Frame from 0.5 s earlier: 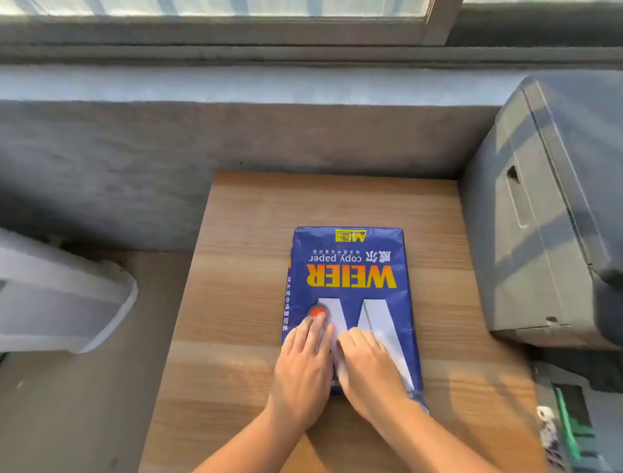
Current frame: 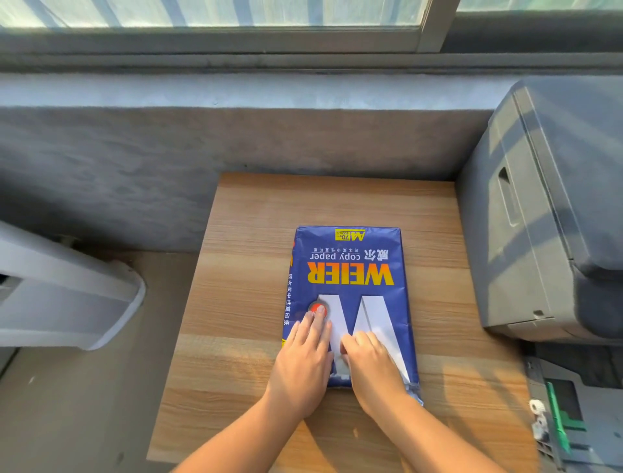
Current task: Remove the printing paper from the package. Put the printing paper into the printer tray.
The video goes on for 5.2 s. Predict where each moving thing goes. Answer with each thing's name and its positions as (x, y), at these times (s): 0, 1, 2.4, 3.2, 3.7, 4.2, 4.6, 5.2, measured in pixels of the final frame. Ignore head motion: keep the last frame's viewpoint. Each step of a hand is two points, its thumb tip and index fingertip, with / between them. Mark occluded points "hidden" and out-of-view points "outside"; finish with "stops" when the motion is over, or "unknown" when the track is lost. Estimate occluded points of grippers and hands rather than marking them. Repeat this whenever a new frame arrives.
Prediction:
white printing paper sheets: hidden hidden (370, 402) (362, 402) (363, 405) (361, 421) (359, 455) outside
blue copy paper package: (350, 304) (351, 310) (351, 314) (349, 316) (349, 314) (347, 320) stops
left hand: (328, 352)/(325, 320) (311, 367)/(316, 330) (299, 375)/(300, 343) (295, 401)/(290, 364) (300, 405)/(296, 365) (312, 409)/(286, 379) (302, 449)/(294, 420) outside
right hand: (352, 381)/(349, 366) (344, 432)/(346, 431) (400, 429)/(403, 424) (394, 400)/(402, 403) (413, 411)/(412, 404) (409, 425)/(414, 396) outside/(421, 439) outside

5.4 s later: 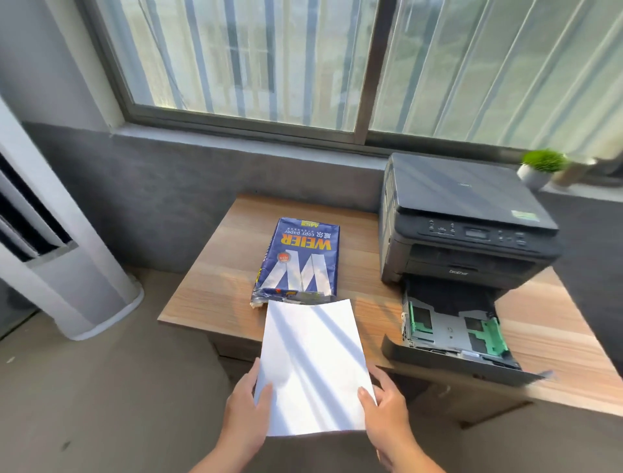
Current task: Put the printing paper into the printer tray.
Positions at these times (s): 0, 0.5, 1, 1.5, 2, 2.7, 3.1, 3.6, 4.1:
white printing paper sheets: (313, 365) (471, 352) (480, 341) (463, 320) (458, 309) stops
green paper guide: (494, 336) (494, 336) (494, 336) (494, 336) (494, 336) (488, 331) (481, 329) (488, 332) (492, 329)
left hand: (268, 385)/(258, 360) (429, 361)/(411, 342) (440, 352)/(426, 340) (434, 344)/(427, 335) (429, 315)/(426, 316) (421, 308)/(416, 301) (426, 314)/(426, 305) (413, 317)/(416, 301) (427, 313)/(422, 299)
right hand: (362, 390)/(363, 366) (525, 388)/(521, 364) (530, 368)/(525, 350) (501, 347)/(499, 332) (491, 317)/(497, 311) (496, 332)/(495, 333) (489, 331)/(489, 329) (497, 333)/(498, 332) (501, 327)/(501, 326)

